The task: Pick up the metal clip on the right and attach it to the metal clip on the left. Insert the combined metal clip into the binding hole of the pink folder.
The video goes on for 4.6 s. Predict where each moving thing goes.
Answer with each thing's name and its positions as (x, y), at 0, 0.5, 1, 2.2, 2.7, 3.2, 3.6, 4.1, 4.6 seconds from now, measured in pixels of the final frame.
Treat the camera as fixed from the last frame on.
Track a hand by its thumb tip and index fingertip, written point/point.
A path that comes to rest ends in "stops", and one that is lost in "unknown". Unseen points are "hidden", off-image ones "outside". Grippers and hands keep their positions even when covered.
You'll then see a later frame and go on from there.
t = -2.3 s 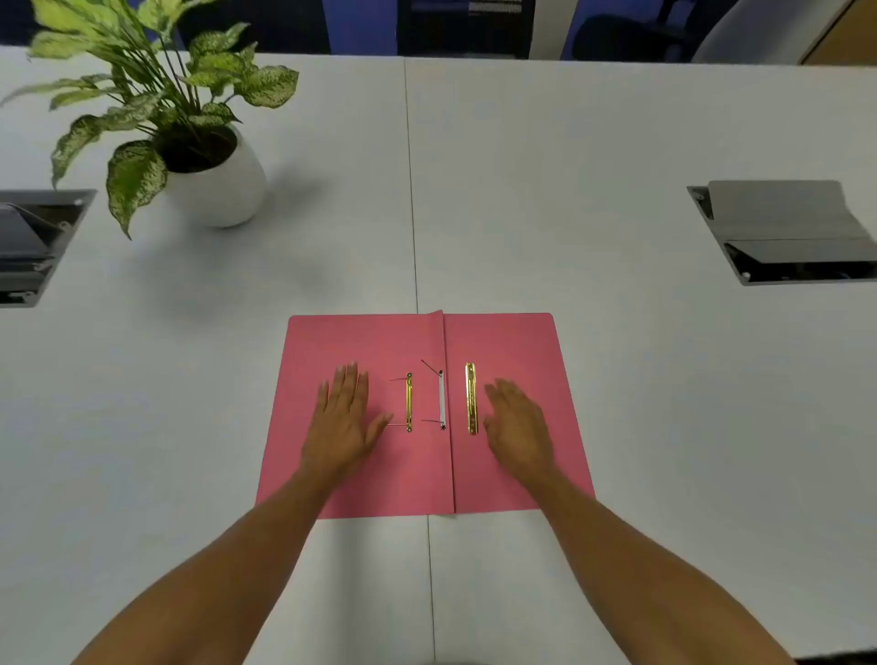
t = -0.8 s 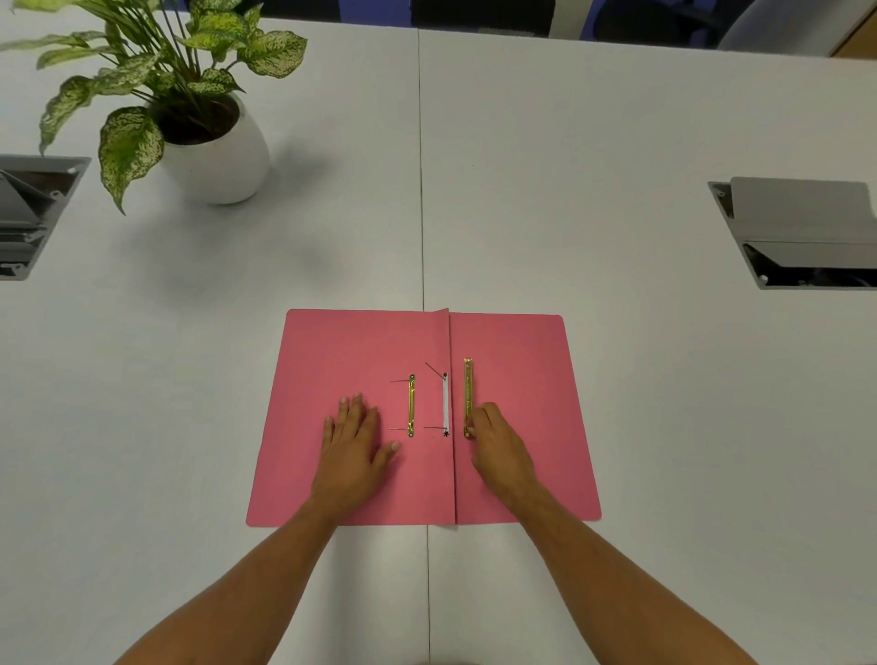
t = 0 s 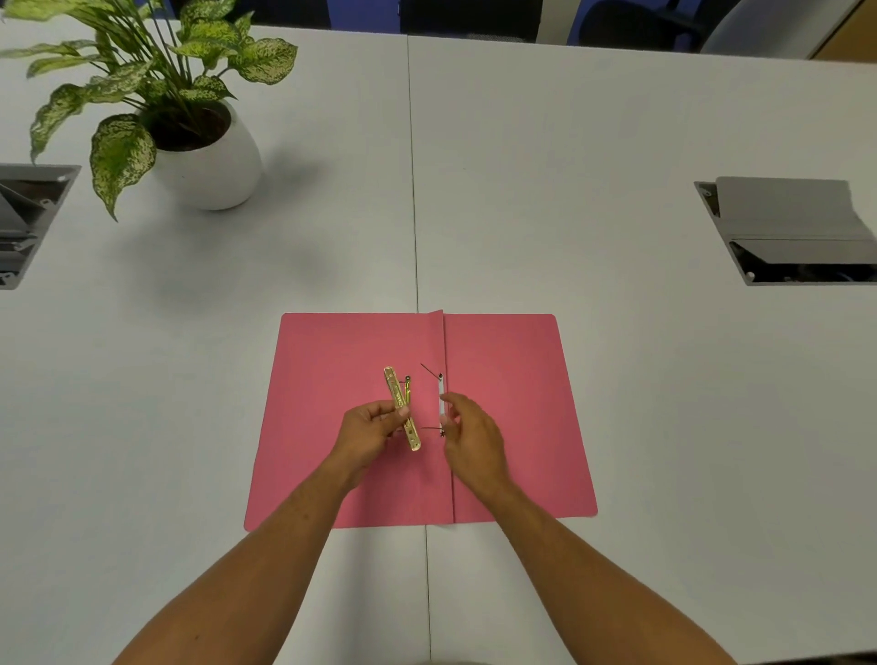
gold metal clip bar: (401, 407) (413, 407) (424, 403) (434, 399) (441, 405) stops
left hand: (409, 412)/(412, 410) (418, 410)/(422, 411) (428, 407)/(431, 410) (438, 400)/(441, 405) (446, 415)/(435, 414) (448, 411)/(439, 396) (444, 410)/(441, 402) stops
right hand: (447, 418)/(440, 397) (430, 433)/(420, 431) (453, 416)/(439, 401) (448, 380)/(434, 368) (452, 404)/(446, 385) (442, 374)/(435, 373) (442, 367)/(440, 370) (445, 370)/(448, 371) (447, 416)/(447, 389)

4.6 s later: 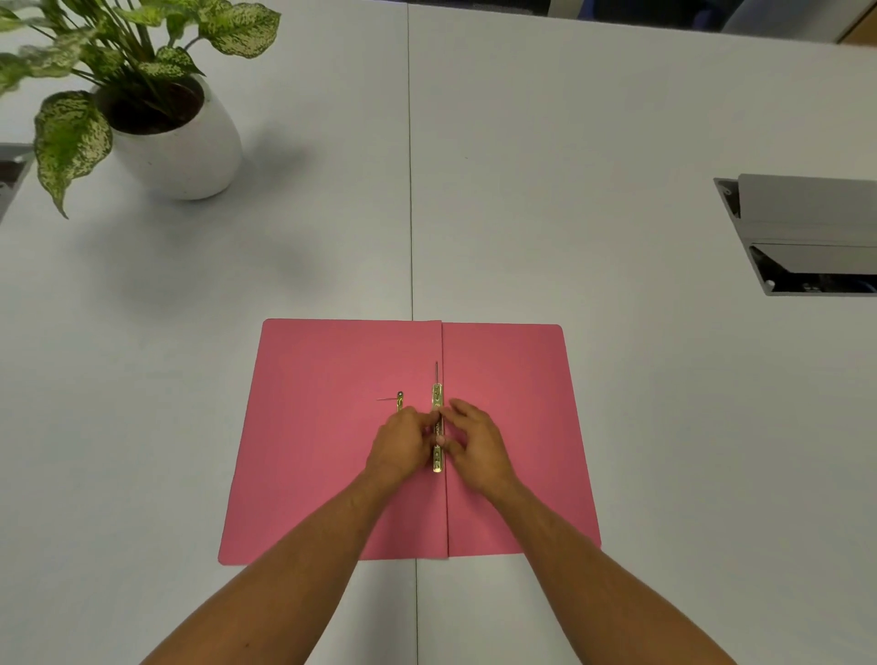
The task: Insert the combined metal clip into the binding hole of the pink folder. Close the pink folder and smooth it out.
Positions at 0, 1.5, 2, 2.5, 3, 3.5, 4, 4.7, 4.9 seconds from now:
gold metal clip bar: (437, 428) (439, 426) (439, 428) (438, 428) (439, 430) (469, 424) (393, 429) hidden hidden
pink folder: (412, 439) (412, 439) (412, 439) (412, 439) (412, 439) (446, 434) (443, 450) (459, 437) (450, 437)
left hand: (432, 433)/(442, 420) (443, 476)/(450, 478) (442, 481)/(447, 492) (412, 486)/(417, 488) (321, 467)/(250, 458) (292, 424)/(284, 440) (342, 366)/(358, 399) (399, 456)/(370, 433) (390, 454)/(376, 432)
right hand: (441, 438)/(442, 407) (445, 454)/(440, 422) (444, 454)/(439, 422) (442, 446)/(438, 417) (446, 466)/(451, 434) (488, 459)/(477, 434) (407, 457)/(400, 432) (533, 451)/(539, 436) (515, 462)/(527, 434)

